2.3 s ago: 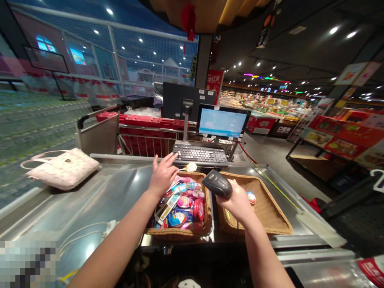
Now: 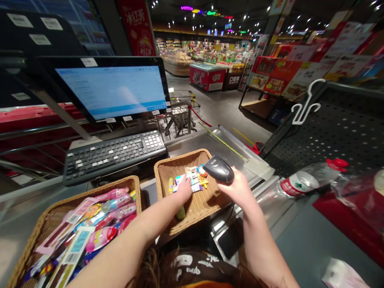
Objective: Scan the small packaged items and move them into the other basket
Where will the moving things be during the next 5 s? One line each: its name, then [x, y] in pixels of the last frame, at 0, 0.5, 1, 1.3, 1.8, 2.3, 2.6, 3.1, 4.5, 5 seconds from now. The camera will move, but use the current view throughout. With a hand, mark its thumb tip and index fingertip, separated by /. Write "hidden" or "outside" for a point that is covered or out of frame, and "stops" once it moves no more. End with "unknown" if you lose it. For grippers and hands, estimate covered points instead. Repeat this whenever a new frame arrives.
black handheld barcode scanner: [219, 170] [222, 170] [216, 172] [205, 174] [160, 195] [123, 213] [114, 219] [100, 231] [192, 186] [214, 171]
white stick packet with purple ends: [194, 188] [193, 188] [184, 165] [162, 162] [107, 177] [51, 196] [39, 205] [36, 235] [55, 277] [55, 277]
left hand: [192, 192]/[194, 192] [191, 183]/[191, 183] [168, 168]/[170, 173] [140, 168]/[142, 178] [77, 189]/[84, 200] [14, 216]/[29, 226] [1, 226]/[18, 235] [7, 251]/[17, 262] [156, 199]/[156, 194] [182, 184]/[187, 176]
right hand: [218, 182]/[217, 178] [221, 182]/[219, 178] [214, 185]/[214, 180] [205, 189]/[204, 180] [168, 210]/[157, 192] [134, 229]/[119, 216] [128, 235]/[110, 220] [111, 246]/[97, 230] [191, 201]/[193, 195] [215, 184]/[213, 177]

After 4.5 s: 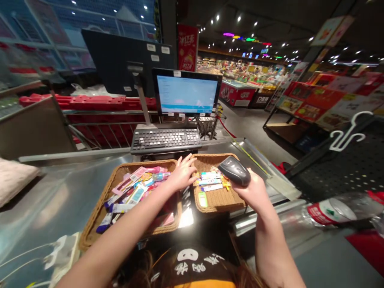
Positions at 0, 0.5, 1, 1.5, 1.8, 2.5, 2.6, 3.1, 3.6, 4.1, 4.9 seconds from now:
black handheld barcode scanner: [235, 171] [251, 167] [250, 162] [252, 162] [248, 162] [224, 164] [221, 165] [214, 168] [204, 170] [192, 172] [211, 174]
white stick packet with purple ends: [208, 182] [208, 182] [212, 183] [213, 172] [212, 161] [191, 148] [188, 147] [180, 148] [163, 154] [150, 169] [139, 172]
left hand: [197, 178]/[196, 175] [208, 178]/[212, 173] [210, 181]/[211, 177] [210, 169]/[210, 168] [205, 160]/[206, 160] [178, 152]/[180, 149] [174, 152]/[177, 149] [163, 155]/[165, 151] [145, 163]/[147, 160] [134, 178]/[136, 174] [167, 170]/[169, 165]
right hand: [233, 182]/[234, 179] [251, 177]/[250, 171] [250, 171]/[249, 168] [251, 171]/[250, 168] [246, 170]/[246, 168] [228, 175]/[223, 165] [226, 176]/[220, 167] [218, 180]/[213, 172] [209, 181]/[204, 173] [196, 183]/[194, 179] [212, 186]/[212, 180]

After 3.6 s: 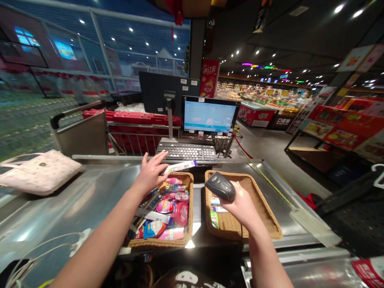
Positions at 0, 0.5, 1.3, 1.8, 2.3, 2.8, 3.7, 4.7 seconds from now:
black handheld barcode scanner: [220, 186] [209, 186] [227, 192] [269, 199] [280, 196] [280, 194] [267, 187] [215, 186]
white stick packet with purple ends: [181, 166] [166, 179] [162, 180] stops
long flat teal and pink packet: hidden hidden hidden [229, 200] [229, 200] [228, 200] [233, 168] [190, 161]
left hand: [167, 172]/[169, 170] [155, 185]/[156, 182] [184, 181]/[186, 177] [225, 197]/[226, 194] [220, 200]/[223, 197] [225, 198]/[223, 196] [223, 172]/[223, 174] [181, 168]/[182, 171]
right hand: [224, 199]/[220, 189] [212, 198]/[210, 194] [227, 204]/[227, 199] [268, 211]/[271, 211] [278, 207]/[278, 203] [277, 204]/[276, 200] [266, 198]/[264, 192] [220, 200]/[212, 186]

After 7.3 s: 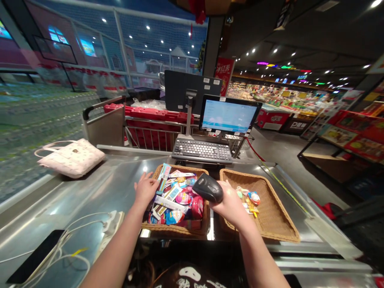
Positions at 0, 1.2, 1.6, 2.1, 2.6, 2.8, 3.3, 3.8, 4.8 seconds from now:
black handheld barcode scanner: [208, 188] [279, 193] [302, 201] [307, 202] [296, 194] [299, 195] [298, 194] [282, 185] [239, 185]
small teal, pink and green pack: [234, 193] [234, 193] [234, 193] [234, 193] [237, 196] [238, 196] [249, 191] [242, 168] [210, 157]
left hand: [158, 181]/[160, 185] [216, 178]/[216, 174] [239, 193]/[241, 192] [232, 202]/[235, 193] [234, 193]/[232, 193] [234, 193]/[233, 192] [245, 189]/[245, 189] [237, 169]/[238, 165] [201, 159]/[203, 153]
right hand: [214, 201]/[210, 196] [277, 205]/[276, 200] [300, 211]/[300, 209] [303, 210]/[302, 205] [295, 204]/[294, 199] [296, 204]/[295, 198] [294, 204]/[294, 198] [281, 197]/[280, 189] [244, 199]/[239, 189]

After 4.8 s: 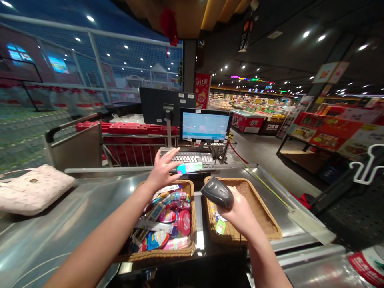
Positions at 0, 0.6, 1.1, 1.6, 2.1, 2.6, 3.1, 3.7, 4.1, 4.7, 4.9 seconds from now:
black handheld barcode scanner: [217, 193] [210, 195] [201, 197] [194, 200] [199, 202] [247, 207] [271, 201] [275, 198] [279, 199] stops
small teal, pink and green pack: [190, 168] [182, 172] [170, 186] [171, 218] [176, 234] stops
white stick packet with purple ends: [224, 213] [224, 213] [224, 213] [224, 213] [224, 213] [224, 213] [224, 213] [224, 213] [224, 210] [226, 207] [226, 205]
left hand: [180, 172]/[182, 166] [172, 177]/[173, 170] [160, 192]/[163, 186] [159, 222]/[165, 212] [167, 225]/[176, 215] [212, 210]/[215, 203] [221, 212]/[226, 208] [225, 210]/[223, 206] [224, 205]/[222, 204] [229, 204]/[225, 204] [227, 200]/[226, 201]
right hand: [223, 206]/[217, 197] [216, 208]/[210, 197] [205, 210]/[201, 206] [197, 214]/[194, 208] [202, 216]/[200, 210] [247, 220]/[248, 216] [272, 214]/[274, 212] [274, 208]/[273, 202] [279, 210]/[277, 202] stops

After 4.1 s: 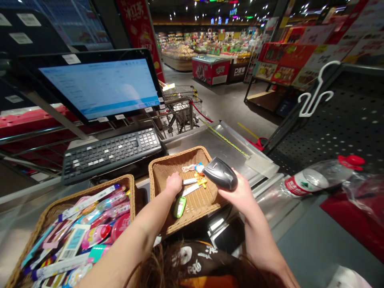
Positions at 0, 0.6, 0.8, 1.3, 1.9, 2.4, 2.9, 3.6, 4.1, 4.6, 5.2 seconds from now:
black handheld barcode scanner: [220, 174] [219, 175] [219, 176] [211, 177] [218, 174] [190, 178] [130, 208] [70, 250] [79, 249] [89, 242] [187, 194]
white stick packet with purple ends: [190, 181] [189, 179] [188, 178] [182, 171] [186, 165] [153, 168] [103, 184] [45, 215] [50, 230] [68, 242] [57, 253]
left hand: [181, 183]/[181, 181] [184, 181]/[181, 183] [181, 179]/[181, 180] [179, 173]/[179, 173] [184, 172]/[185, 170] [155, 176]/[156, 170] [102, 200]/[108, 195] [44, 234]/[62, 220] [55, 243]/[68, 229] [71, 250]/[78, 238] [145, 206]/[147, 193]
right hand: [219, 187]/[218, 178] [218, 190]/[216, 180] [218, 190]/[216, 180] [212, 191]/[211, 186] [216, 187]/[215, 177] [193, 193]/[187, 183] [142, 223]/[127, 203] [85, 266]/[63, 257] [92, 264]/[76, 260] [102, 259]/[89, 255] [184, 210]/[187, 203]

